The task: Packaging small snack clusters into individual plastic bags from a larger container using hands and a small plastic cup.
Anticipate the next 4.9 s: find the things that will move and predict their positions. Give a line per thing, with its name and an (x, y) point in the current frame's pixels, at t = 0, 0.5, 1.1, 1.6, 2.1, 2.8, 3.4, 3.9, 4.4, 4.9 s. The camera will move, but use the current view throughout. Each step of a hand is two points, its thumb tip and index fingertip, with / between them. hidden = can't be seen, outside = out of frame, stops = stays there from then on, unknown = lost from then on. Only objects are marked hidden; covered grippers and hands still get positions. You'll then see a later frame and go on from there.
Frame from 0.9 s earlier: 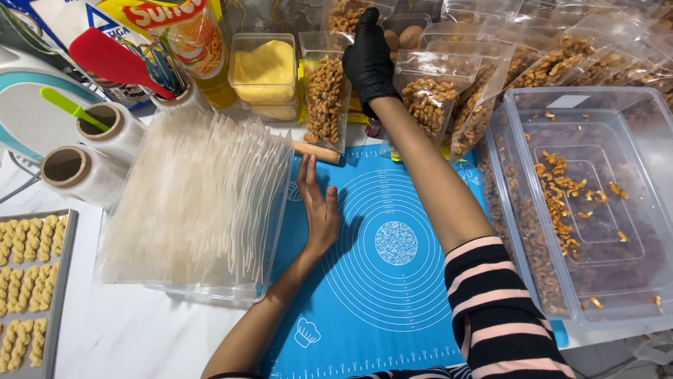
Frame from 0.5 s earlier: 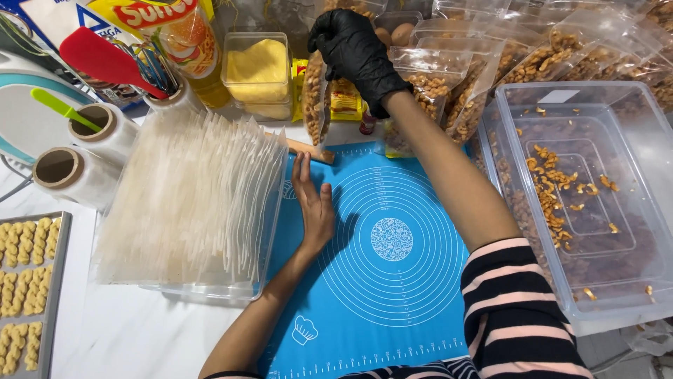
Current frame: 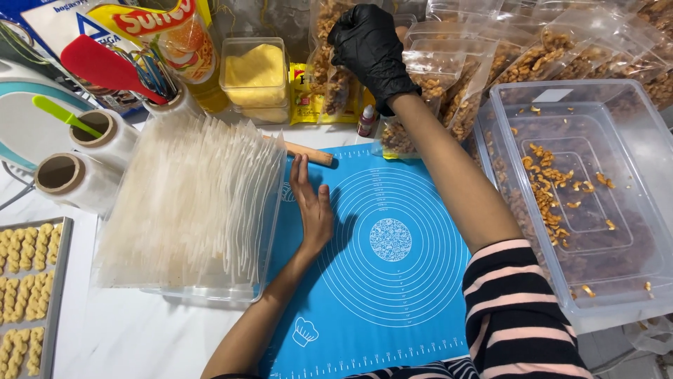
clear bag of snack clusters: (332, 72) (330, 76) (330, 75) (331, 80) (332, 84) (321, 83) (319, 88) (327, 86) (330, 96) (335, 97)
right hand: (329, 36)/(329, 42) (340, 18)/(330, 13) (376, 24)/outside unknown

